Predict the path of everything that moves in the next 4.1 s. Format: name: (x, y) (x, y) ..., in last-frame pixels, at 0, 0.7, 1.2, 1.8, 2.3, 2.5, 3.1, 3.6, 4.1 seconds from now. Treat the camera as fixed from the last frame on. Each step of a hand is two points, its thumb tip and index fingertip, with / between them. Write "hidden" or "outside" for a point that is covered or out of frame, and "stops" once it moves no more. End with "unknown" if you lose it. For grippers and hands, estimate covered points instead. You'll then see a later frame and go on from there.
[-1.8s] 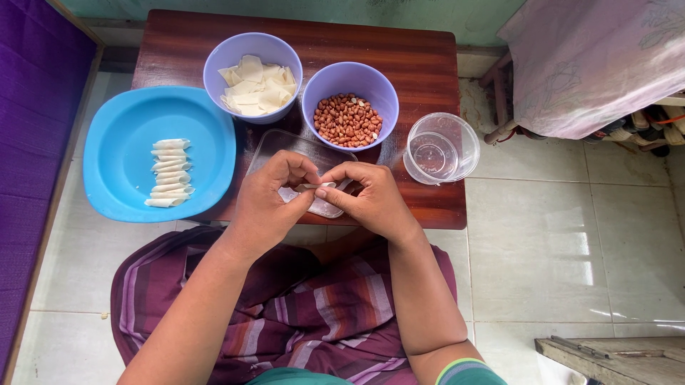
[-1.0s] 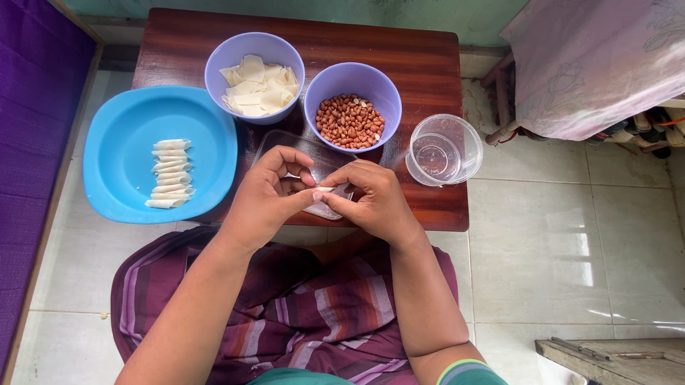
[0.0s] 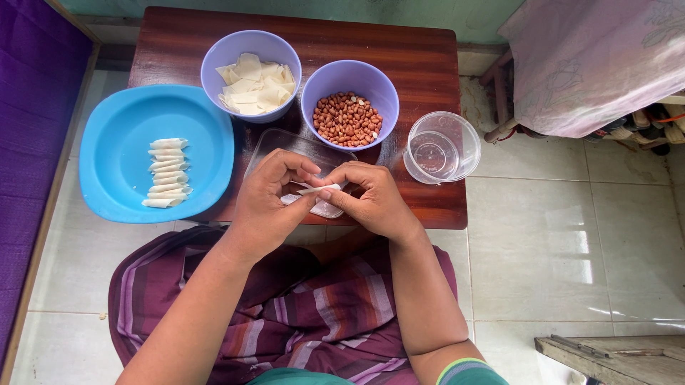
left hand: (323, 194)/(317, 172) (319, 189)/(310, 158) (323, 183)/(313, 158) (326, 193)/(318, 160) (325, 187)/(318, 163) (325, 187)/(323, 169) (323, 189)/(328, 176) (328, 184)/(312, 155) (327, 190)/(309, 155)
right hand: (323, 195)/(322, 194) (326, 188)/(331, 188) (325, 192)/(332, 186) (326, 195)/(327, 188) (330, 190)/(324, 180) (329, 193)/(326, 191) (329, 194)/(329, 188) stops

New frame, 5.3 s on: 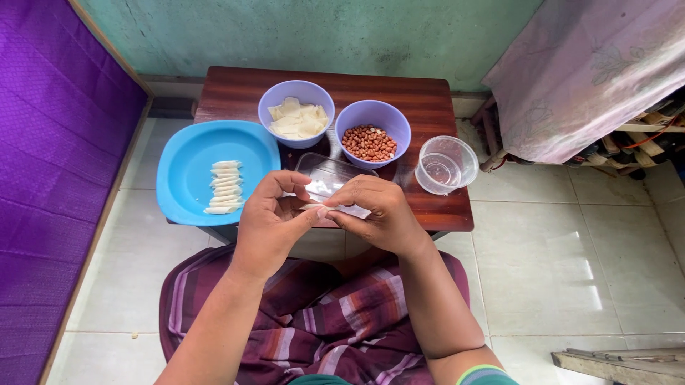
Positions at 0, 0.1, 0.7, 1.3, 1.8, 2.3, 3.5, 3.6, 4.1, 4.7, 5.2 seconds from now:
small white rolled wrapper: (319, 206) (314, 207) (267, 181) (208, 157) (204, 157) (209, 163) (215, 163) stops
left hand: (324, 211)/(307, 181) (318, 208)/(302, 178) (254, 173)/(258, 148) (187, 157)/(194, 142) (185, 161)/(198, 149) (194, 168)/(208, 157) (198, 170)/(213, 167) stops
right hand: (326, 211)/(327, 206) (319, 210)/(320, 205) (279, 190)/(280, 183) (220, 161)/(221, 161) (219, 156)/(223, 158) (219, 159)/(224, 161) (220, 157)/(222, 158) (222, 154)/(223, 155) (226, 152)/(222, 151) (227, 154)/(223, 149) (231, 156)/(224, 152)

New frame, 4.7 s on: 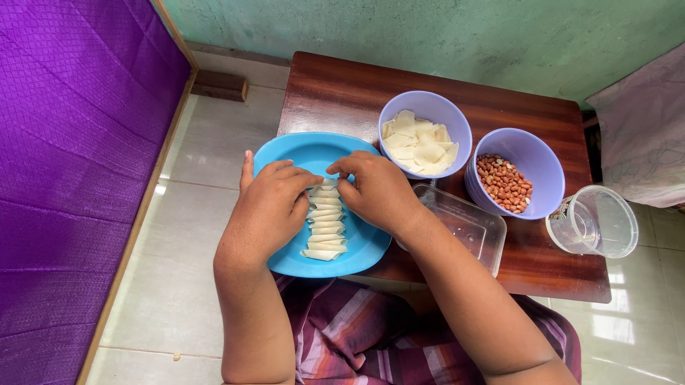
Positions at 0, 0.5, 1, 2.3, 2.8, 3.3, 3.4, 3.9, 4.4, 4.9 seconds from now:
small white rolled wrapper: (326, 182) (327, 182) (327, 183) (312, 170) stops
left hand: (301, 193)/(316, 185) (300, 194)/(315, 185) (301, 197)/(317, 186) (418, 295)/(421, 214) (481, 306)/(498, 240) (485, 284)/(488, 212) (486, 282)/(487, 210) (487, 285)/(490, 217) (487, 288)/(497, 224) (540, 284)/(548, 246)
right hand: (344, 178)/(334, 168) (347, 181)/(335, 172) (350, 183)/(337, 175) (450, 294)/(490, 231) (492, 306)/(526, 235) (505, 300)/(525, 232) (505, 300)/(525, 233) (515, 302)/(532, 236) (515, 300)/(532, 238) (590, 235)/(618, 208)

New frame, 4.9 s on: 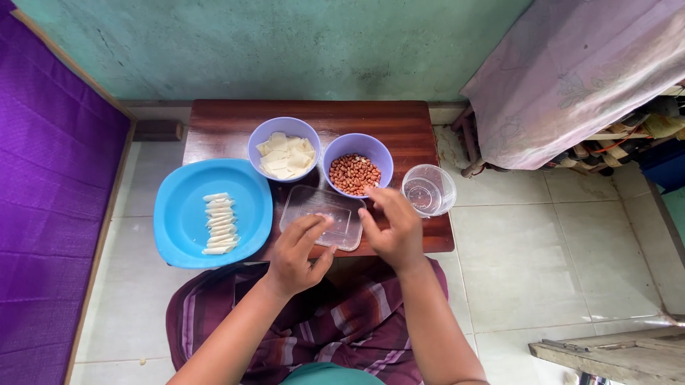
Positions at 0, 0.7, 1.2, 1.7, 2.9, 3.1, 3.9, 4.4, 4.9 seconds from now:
left hand: (338, 246)/(334, 220) (340, 165)/(340, 157) (346, 174)/(352, 165) (346, 169)/(351, 158) (348, 170)/(347, 159) (350, 168)/(348, 159) (353, 165)/(350, 158) (356, 167)/(351, 162) (357, 165)/(355, 164)
right hand: (359, 208)/(363, 189) (362, 183)/(362, 166) (360, 180)/(362, 170) (359, 174)/(361, 161) (358, 170)/(359, 168) (356, 169)/(359, 165) (361, 166)/(360, 162) stops

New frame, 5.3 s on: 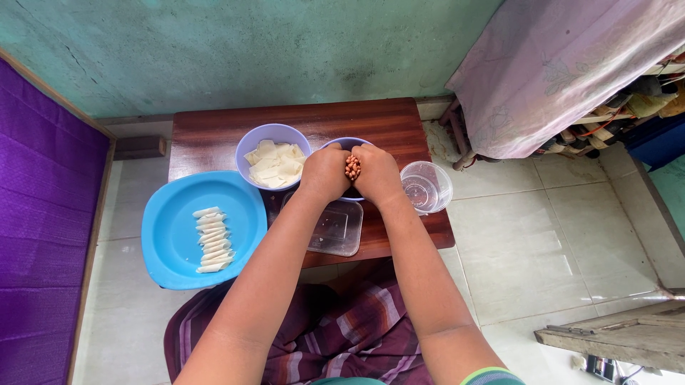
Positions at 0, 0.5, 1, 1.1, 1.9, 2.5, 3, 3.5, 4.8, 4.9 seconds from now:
left hand: (346, 170)/(348, 167) (348, 170)/(348, 167) (351, 172)/(346, 162) (350, 171)/(348, 162) (336, 180)/(340, 162) stops
right hand: (352, 168)/(358, 167) (352, 166)/(357, 166) (353, 171)/(356, 165) (357, 170)/(356, 164) (356, 190)/(353, 165) (356, 184)/(355, 164) (357, 182)/(355, 168) (358, 182)/(354, 168) (354, 177)/(357, 175) (352, 176)/(357, 175)

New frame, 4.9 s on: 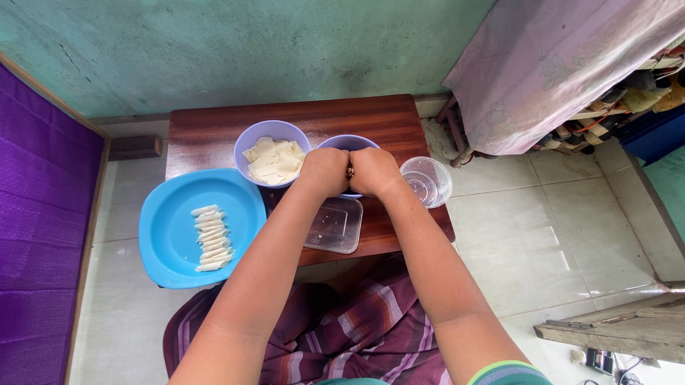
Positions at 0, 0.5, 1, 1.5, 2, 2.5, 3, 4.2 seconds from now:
left hand: (340, 176)/(342, 170) (344, 171)/(342, 164) (343, 175)/(340, 173) (343, 175)/(341, 170) (344, 169)/(344, 155) (337, 183)/(342, 163) (338, 176)/(340, 159) (342, 174)/(342, 166)
right hand: (352, 174)/(356, 174) (348, 171)/(354, 170) (350, 173)/(356, 173) (352, 173)/(356, 171) (358, 171)/(355, 161) (361, 190)/(354, 166) (356, 183)/(355, 165) (356, 177)/(358, 172)

